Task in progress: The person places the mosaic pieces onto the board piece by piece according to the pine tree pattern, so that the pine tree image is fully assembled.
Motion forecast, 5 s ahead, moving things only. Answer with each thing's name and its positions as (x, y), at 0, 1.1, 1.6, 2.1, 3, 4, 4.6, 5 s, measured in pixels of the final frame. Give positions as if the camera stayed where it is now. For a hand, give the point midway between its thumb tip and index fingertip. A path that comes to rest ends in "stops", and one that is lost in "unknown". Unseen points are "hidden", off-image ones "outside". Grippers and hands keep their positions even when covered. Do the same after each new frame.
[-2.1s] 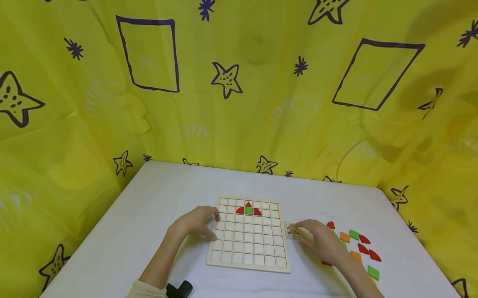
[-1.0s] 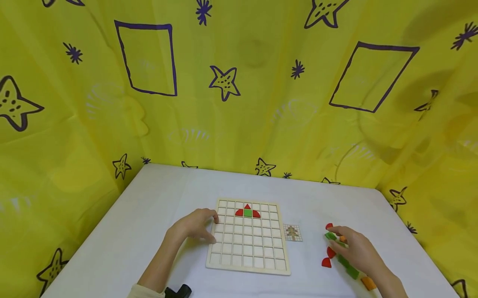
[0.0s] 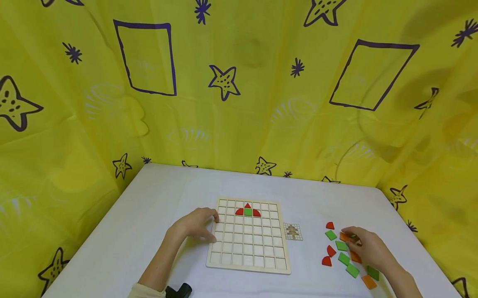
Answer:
orange square tile: (345, 237) (325, 231) (305, 233) (287, 233) (255, 226) (247, 220) stops
right hand: (347, 239) (327, 237) (307, 237) (290, 236) (256, 229) (251, 225) (259, 227) (270, 228)

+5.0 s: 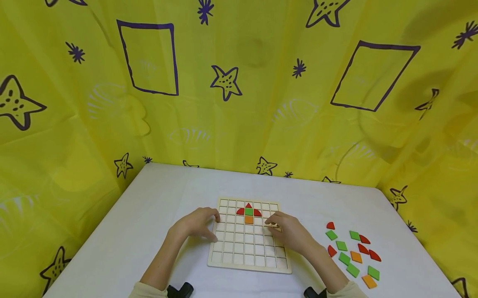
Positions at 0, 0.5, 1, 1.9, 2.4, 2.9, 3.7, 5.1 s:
green square tile: (332, 235) (332, 235) (332, 235) (332, 235) (332, 235) (330, 234) (321, 231) (279, 223)
right hand: (271, 228) (286, 230) (301, 234) (328, 237) (332, 239) (331, 239) (321, 235) (280, 227)

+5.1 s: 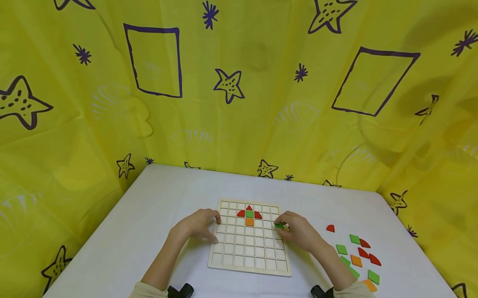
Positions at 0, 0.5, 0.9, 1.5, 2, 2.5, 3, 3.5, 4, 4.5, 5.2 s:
green square tile: (279, 225) (264, 225) (260, 222) stops
right hand: (280, 229) (264, 229) (261, 227) (260, 227) (270, 233) (289, 235) (304, 239) (323, 242) (337, 248) (344, 250) (339, 246)

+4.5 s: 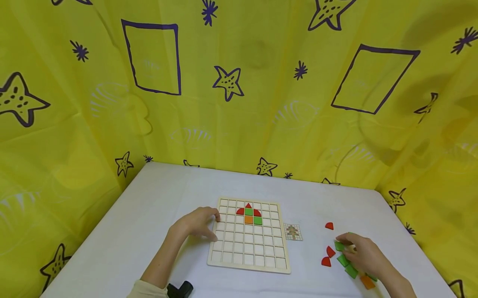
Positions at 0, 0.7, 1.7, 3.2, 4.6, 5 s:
green square tile: (339, 246) (334, 247) (321, 238) (265, 227) (239, 219) (240, 219)
right hand: (343, 247) (338, 244) (325, 241) (269, 229) (246, 225) (247, 226)

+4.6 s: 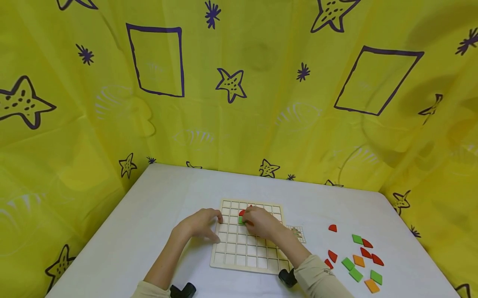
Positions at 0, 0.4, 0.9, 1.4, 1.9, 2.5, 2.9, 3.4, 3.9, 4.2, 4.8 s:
red quarter-circle tile: (332, 228) (332, 228) (332, 228) (332, 228) (332, 228) (333, 227) (333, 227) (333, 227) (332, 227) (329, 227) (312, 226)
right hand: (248, 226) (250, 227) (266, 231) (284, 233) (296, 237) (314, 235) (327, 232) (335, 230) (334, 231) (331, 233) (314, 231)

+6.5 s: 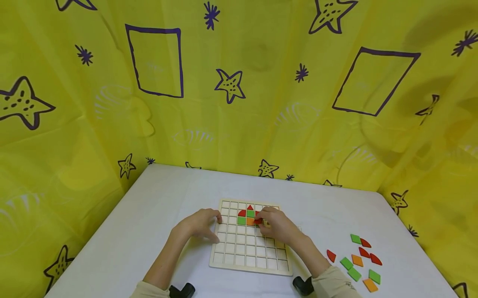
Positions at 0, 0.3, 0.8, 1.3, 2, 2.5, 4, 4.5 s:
red quarter-circle tile: (258, 221) (249, 222) (237, 222) (233, 221) stops
right hand: (261, 225) (252, 225) (240, 224) (235, 223) (240, 224) (253, 226) (284, 239) (297, 238)

